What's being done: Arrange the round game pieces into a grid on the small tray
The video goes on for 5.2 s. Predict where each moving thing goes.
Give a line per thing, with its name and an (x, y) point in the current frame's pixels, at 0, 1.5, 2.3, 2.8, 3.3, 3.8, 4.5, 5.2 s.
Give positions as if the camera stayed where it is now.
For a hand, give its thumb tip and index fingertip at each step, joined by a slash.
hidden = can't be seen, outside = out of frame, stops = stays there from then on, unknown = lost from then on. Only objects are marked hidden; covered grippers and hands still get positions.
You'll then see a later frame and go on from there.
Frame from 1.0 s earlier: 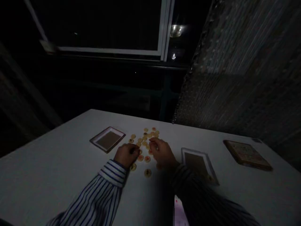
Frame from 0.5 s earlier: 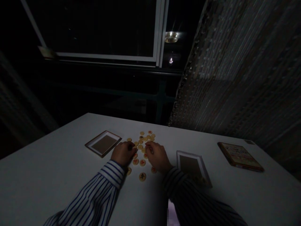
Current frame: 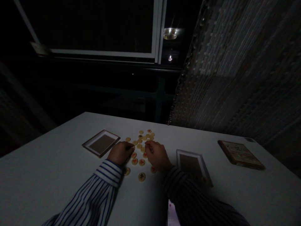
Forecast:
round wooden game piece with red character: hidden (139, 147) (132, 147) (132, 149) hidden hidden hidden hidden
round wooden game piece with black character: hidden hidden (143, 149) hidden hidden hidden hidden (139, 143)
left hand: (134, 148)/(134, 147) (138, 145)/(139, 148) (131, 144)/(131, 145) (131, 146)/(130, 148) (131, 147)/(130, 149) (131, 147)/(130, 149) (131, 147)/(131, 148) (140, 148)/(139, 141)
right hand: (147, 146)/(144, 145) (140, 147)/(139, 145) (147, 145)/(145, 144) (143, 151)/(142, 151) (143, 151)/(142, 151) (142, 152)/(142, 152) (142, 152)/(141, 151) (142, 142)/(142, 141)

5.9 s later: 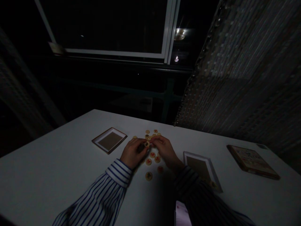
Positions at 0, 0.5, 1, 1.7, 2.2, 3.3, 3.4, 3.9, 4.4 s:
round wooden game piece with black character: (147, 144) (146, 149) (147, 152) stops
round wooden game piece with black character: hidden (154, 146) (154, 146) (153, 146) hidden (155, 137) (155, 137) (156, 136) (158, 135)
left hand: (148, 147)/(148, 142) (147, 151)/(148, 149) (147, 153)/(148, 152) (148, 153)/(148, 153) (144, 146)/(145, 148) (134, 136)/(135, 135) (135, 136)/(135, 135) (137, 137)/(138, 137) (136, 137)/(138, 137)
right hand: (153, 141)/(151, 141) (163, 137)/(160, 136) (160, 141)/(157, 141) (155, 145)/(155, 147) (154, 147)/(155, 149) (156, 138)/(156, 137) (157, 137)/(156, 136) (161, 135)/(158, 134) (160, 136)/(159, 132)

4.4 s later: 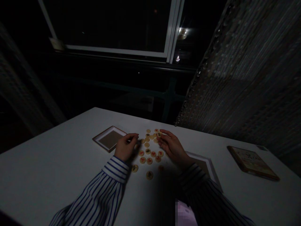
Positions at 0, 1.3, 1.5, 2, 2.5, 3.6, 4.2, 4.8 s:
round wooden game piece with black character: (159, 134) (163, 134) (159, 139) (156, 141) (155, 144) stops
left hand: (138, 136)/(139, 136) (135, 135)/(136, 135) (133, 135)/(133, 134) (136, 132)/(136, 130) (137, 136)/(136, 135) (139, 137)/(137, 138) (141, 128)/(141, 129) (141, 125)/(142, 123)
right hand: (161, 135)/(160, 131) (160, 136)/(160, 130) (158, 141)/(156, 136) (155, 143)/(153, 139) (155, 145)/(154, 143) (156, 142)/(155, 143) stops

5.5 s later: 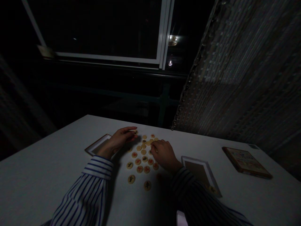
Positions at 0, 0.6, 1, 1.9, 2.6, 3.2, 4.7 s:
round wooden game piece with dark character: (135, 132) (134, 131) (136, 132) (134, 142) hidden hidden hidden
round wooden game piece with black character: hidden hidden hidden (148, 143) (148, 143) hidden (146, 136)
left hand: (136, 133)/(137, 129) (136, 135)/(137, 128) (137, 135)/(137, 128) (136, 143)/(136, 145) (135, 146)/(134, 149) (135, 145)/(137, 145) (147, 138)/(146, 134)
right hand: (153, 147)/(152, 148) (153, 147)/(152, 148) (153, 147)/(152, 148) (156, 145)/(154, 144) (153, 141)/(151, 140) (149, 143)/(148, 144) (148, 134)/(146, 133)

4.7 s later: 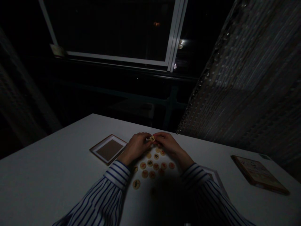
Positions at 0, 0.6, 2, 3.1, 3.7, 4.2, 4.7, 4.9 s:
round wooden game piece with black character: (152, 139) (152, 138) (158, 138) (173, 148) (184, 161) (193, 168) (192, 171) (192, 172)
left hand: (153, 142)/(153, 137) (153, 140)/(154, 137) (159, 141)/(160, 135) (178, 150)/(176, 147) (189, 164)/(186, 157) (198, 170)/(194, 162) (197, 173)/(192, 165) (197, 173)/(192, 166)
right hand: (154, 137)/(153, 136) (154, 136)/(153, 137) (176, 139)/(172, 140) (199, 151)/(192, 149) (206, 150)/(199, 148) (204, 154)/(197, 151) (204, 163)/(197, 161) (201, 169)/(195, 168)

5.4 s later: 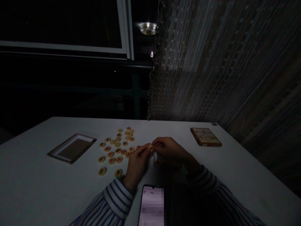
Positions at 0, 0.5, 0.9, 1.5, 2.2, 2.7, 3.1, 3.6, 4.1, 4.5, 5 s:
round wooden game piece with black character: (151, 148) (152, 151) (152, 151) (153, 151) (153, 150) (152, 150) (151, 147) (152, 148) (156, 146) (159, 148) (159, 152)
left hand: (151, 148)/(151, 144) (151, 148)/(153, 145) (150, 148)/(153, 146) (151, 148)/(153, 146) (151, 148)/(153, 146) (151, 148)/(153, 146) (149, 148)/(151, 145) (150, 148)/(152, 146) (152, 152)/(154, 148) (154, 158)/(157, 152) (154, 160)/(157, 153)
right hand: (153, 148)/(151, 147) (155, 149)/(152, 148) (155, 148)/(152, 148) (155, 148)/(151, 148) (155, 148)/(152, 147) (156, 147)/(152, 147) (153, 151)/(150, 146) (153, 153)/(150, 147) (157, 149)/(155, 145) (161, 151)/(160, 150) (160, 154)/(160, 153)

